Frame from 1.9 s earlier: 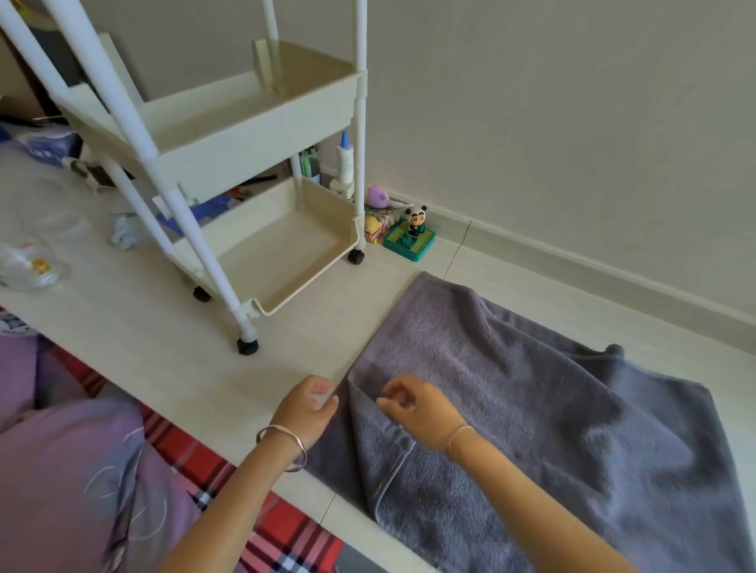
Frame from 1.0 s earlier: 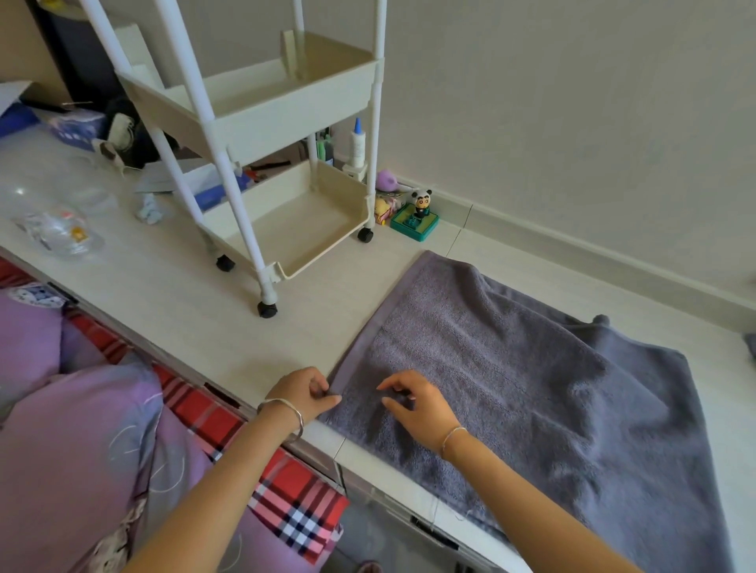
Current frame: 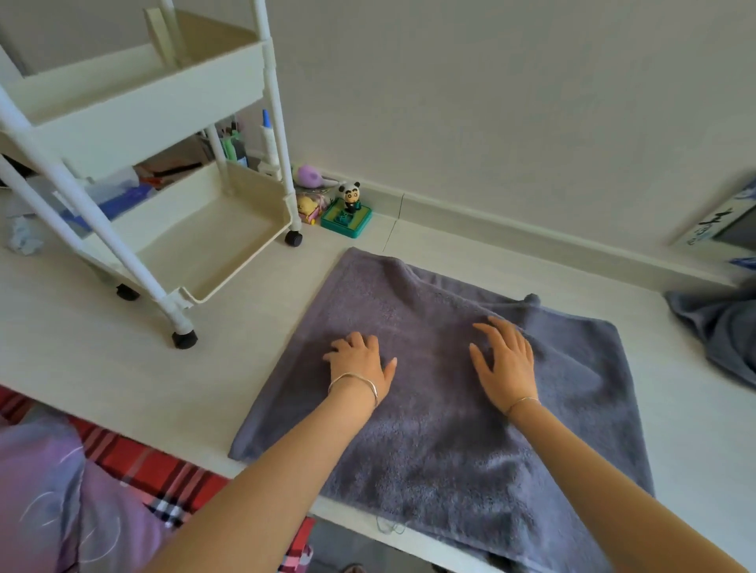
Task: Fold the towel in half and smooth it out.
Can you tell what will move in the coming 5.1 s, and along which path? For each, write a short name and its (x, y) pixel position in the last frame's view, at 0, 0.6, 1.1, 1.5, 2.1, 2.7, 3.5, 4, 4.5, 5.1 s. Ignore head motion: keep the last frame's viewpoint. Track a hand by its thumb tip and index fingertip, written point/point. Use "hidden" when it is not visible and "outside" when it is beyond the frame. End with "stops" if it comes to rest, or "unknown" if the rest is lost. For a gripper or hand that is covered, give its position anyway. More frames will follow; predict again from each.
purple-gray towel with white tag: (443, 408) (443, 393) (457, 378) (465, 380) (459, 384) (447, 378) (446, 393) (449, 400) (455, 406) (452, 399)
left hand: (389, 357)/(363, 336) (476, 295)/(469, 285) (499, 286)/(491, 286) (497, 285)/(486, 287) (495, 287)/(489, 272) (541, 344)/(522, 309) (549, 400)/(533, 354) (526, 456)/(512, 419) (554, 498)/(551, 437) (572, 443)/(557, 403)
right hand: (473, 346)/(477, 328) (549, 317)/(549, 304) (572, 306)/(588, 309) (603, 319)/(642, 320) (586, 325)/(583, 294) (612, 370)/(639, 358) (630, 439)/(618, 440) (668, 506)/(671, 542) (663, 533)/(648, 530) (667, 468)/(691, 478)

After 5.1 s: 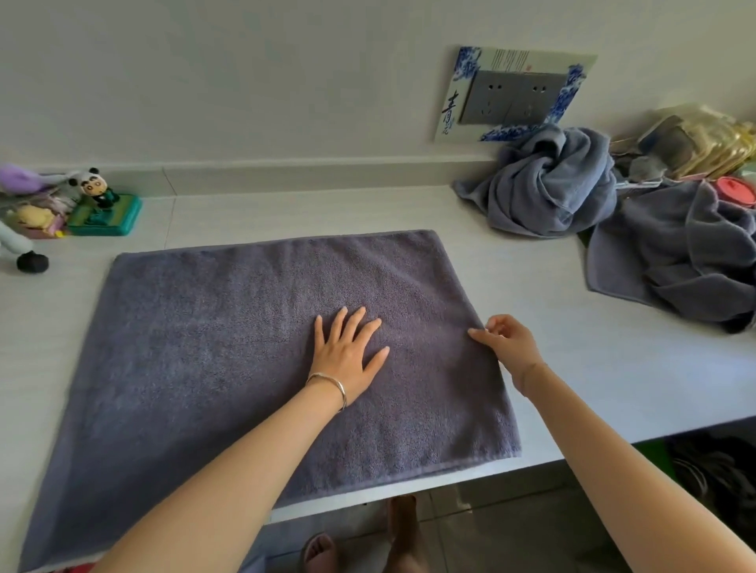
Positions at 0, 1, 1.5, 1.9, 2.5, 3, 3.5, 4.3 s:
purple-gray towel with white tag: (278, 360) (305, 332) (314, 321) (314, 329) (311, 328) (244, 352) (279, 352) (328, 357)
left hand: (386, 348)/(379, 317) (390, 254)/(379, 227) (395, 249)/(387, 222) (430, 341)/(419, 310) (327, 350)/(314, 321) (179, 369)/(210, 352) (241, 349)/(229, 334) (262, 319)/(255, 311)
right hand: (469, 330)/(484, 330) (405, 243)/(405, 224) (435, 305)/(434, 277) (478, 321)/(493, 294) (470, 293)/(455, 283) (239, 316)/(233, 297) (331, 320)/(340, 324) (426, 302)/(431, 296)

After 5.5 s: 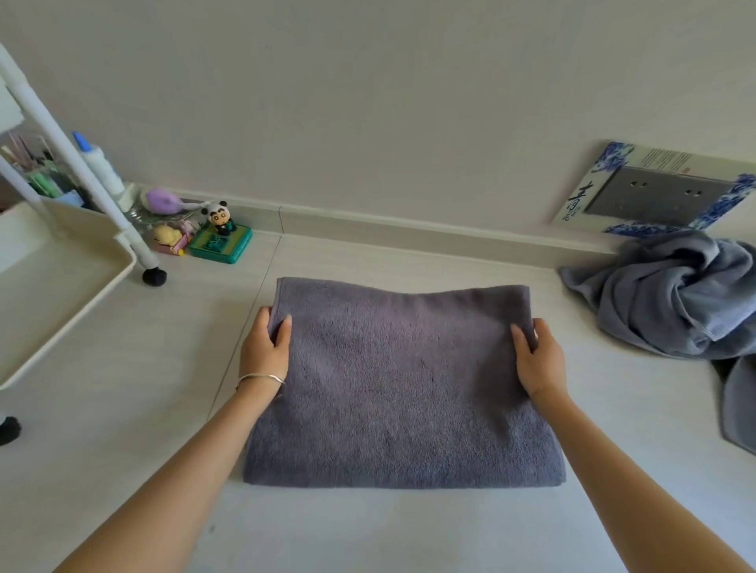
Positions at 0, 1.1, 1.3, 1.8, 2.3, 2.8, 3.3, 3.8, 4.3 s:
purple-gray towel with white tag: (402, 388) (404, 393) (400, 396) (403, 394) (403, 397) (334, 390) (319, 394) (357, 395) (359, 404)
left hand: (290, 316)/(283, 326) (365, 401)/(351, 379) (341, 401)/(321, 364) (362, 399)/(350, 388) (290, 382)/(281, 359) (247, 368)/(280, 358) (274, 375)/(265, 349) (335, 386)/(334, 356) (351, 401)/(340, 350)
right hand: (513, 327)/(519, 342) (443, 412)/(451, 378) (481, 419)/(493, 382) (515, 396)/(524, 411) (494, 357)/(481, 340) (279, 376)/(290, 348) (318, 341)/(318, 333) (394, 393)/(402, 406) (364, 402)/(380, 356)

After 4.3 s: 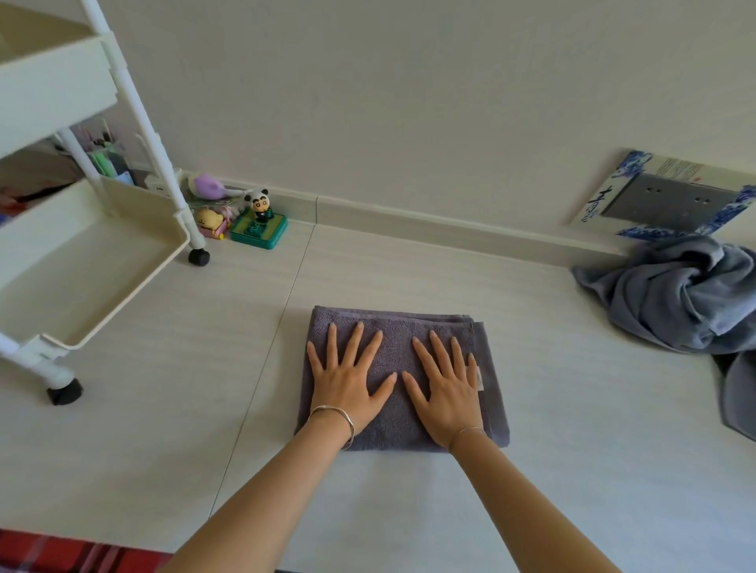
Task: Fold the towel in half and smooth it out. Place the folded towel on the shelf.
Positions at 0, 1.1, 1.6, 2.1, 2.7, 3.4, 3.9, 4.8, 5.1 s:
purple-gray towel with white tag: (399, 378) (403, 384) (402, 393) (361, 414) outside outside outside outside outside
left hand: (394, 374)/(379, 330) (367, 381)/(352, 370) (362, 404)/(308, 385) (291, 389)/(280, 388) unknown
right hand: (407, 374)/(417, 336) (397, 398)/(401, 366) (472, 395)/(483, 395) (432, 370)/(423, 376) (241, 84)/(236, 45) outside outside outside outside

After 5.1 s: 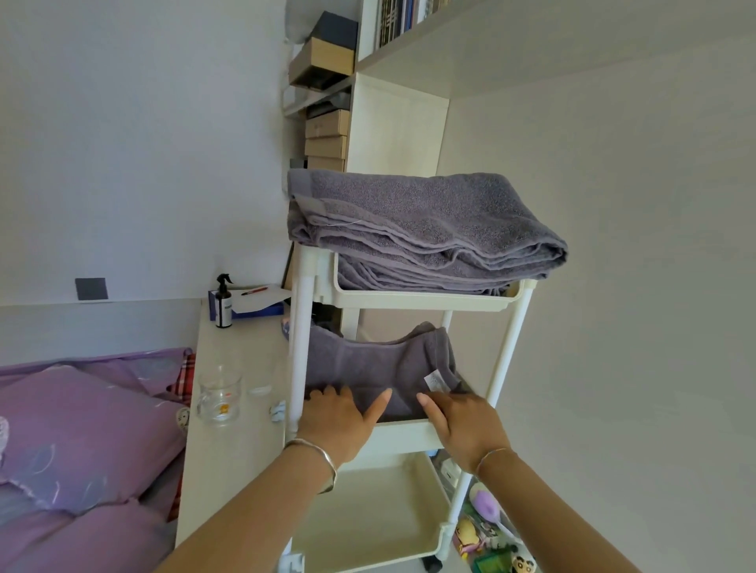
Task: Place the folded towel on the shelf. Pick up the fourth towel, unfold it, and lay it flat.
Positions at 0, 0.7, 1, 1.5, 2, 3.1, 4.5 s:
purple-gray towel with white tag: (380, 376) (457, 422) stops
left hand: (363, 420)/(385, 372) (437, 437)/(405, 408) outside/(607, 488) unknown
right hand: (437, 400)/(423, 398) (542, 487)/(532, 454) outside unknown

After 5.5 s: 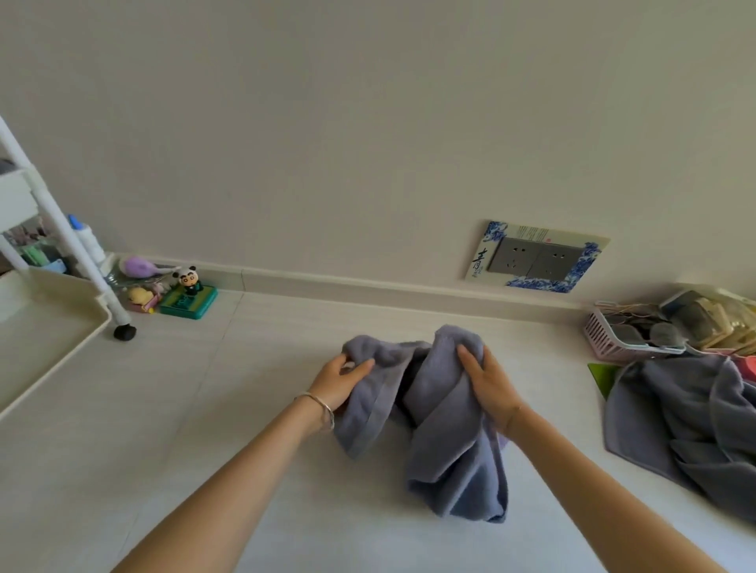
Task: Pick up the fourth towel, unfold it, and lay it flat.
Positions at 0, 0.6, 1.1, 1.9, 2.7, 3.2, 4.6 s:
blue-gray towel: (439, 419) (559, 149) (515, 292) (404, 454) (327, 418) (347, 450) (333, 432)
left hand: (374, 362)/(372, 366) outside (417, 125)/(423, 124) (367, 416)/(355, 404) (174, 352)/(186, 348) (312, 384)/(319, 375) (386, 254)/(374, 263)
right hand: (458, 344)/(453, 340) outside (600, 38)/(566, 56) (399, 364)/(402, 379) (240, 298)/(230, 300) (359, 353)/(350, 360) (405, 351)/(426, 386)

